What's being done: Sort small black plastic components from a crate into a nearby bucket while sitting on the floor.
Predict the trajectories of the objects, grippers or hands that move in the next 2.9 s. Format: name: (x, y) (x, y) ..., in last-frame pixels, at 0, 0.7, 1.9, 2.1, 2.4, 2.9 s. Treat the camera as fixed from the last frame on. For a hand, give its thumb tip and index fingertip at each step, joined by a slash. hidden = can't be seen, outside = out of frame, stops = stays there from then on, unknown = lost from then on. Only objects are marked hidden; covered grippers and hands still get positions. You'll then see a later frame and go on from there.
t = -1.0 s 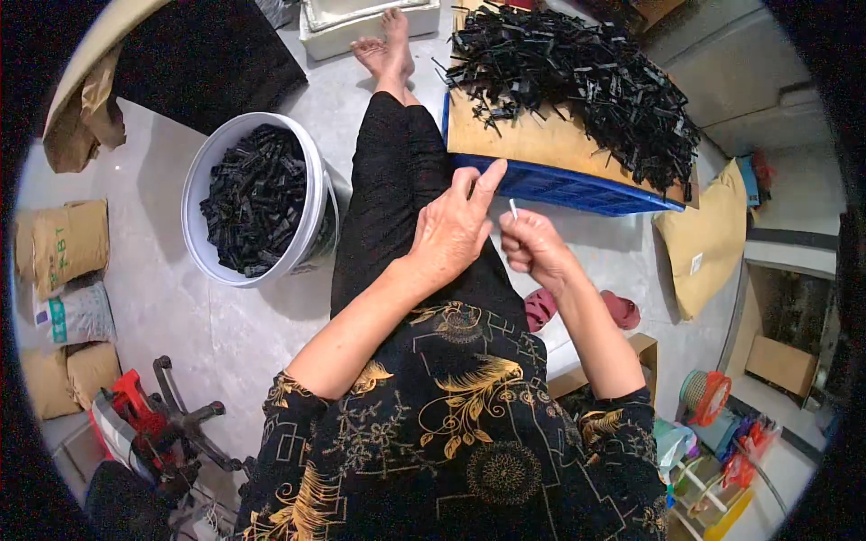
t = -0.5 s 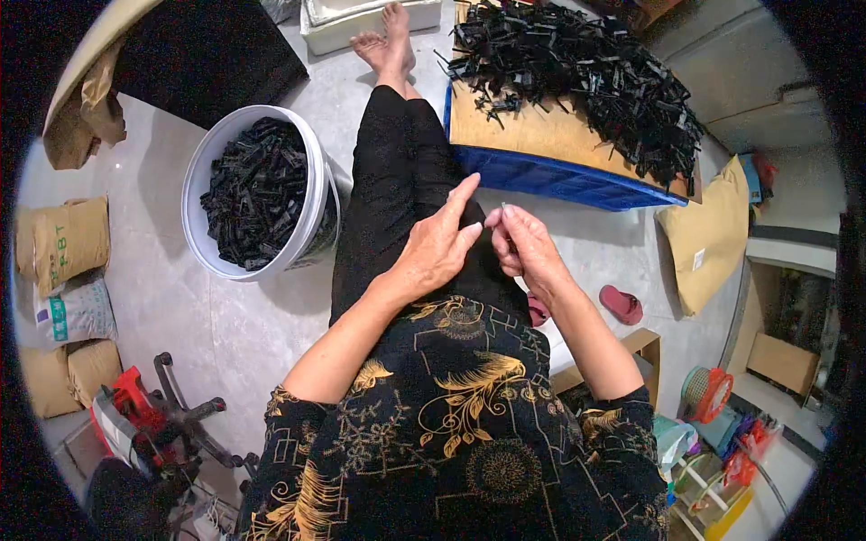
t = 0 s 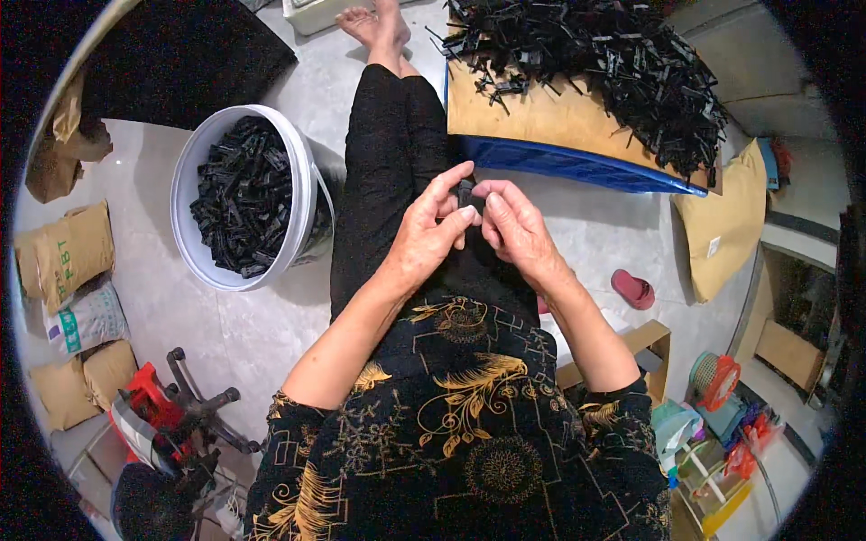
small black plastic component: (464, 193) (459, 183) (450, 202) (452, 209) (454, 229) (428, 236)
thin silver metal tool: (478, 216) (465, 190) (457, 211) (457, 217) (459, 231) hidden
left hand: (474, 215)/(472, 171) (460, 197)/(463, 165) (452, 222)/(456, 191) (450, 228)/(454, 196) (449, 241)/(457, 212) (430, 255)/(428, 224)
right hand: (493, 194)/(475, 194) (467, 190)/(457, 180) (460, 216)/(449, 196) (458, 222)/(449, 202) (458, 236)/(448, 211) (443, 246)/(436, 223)

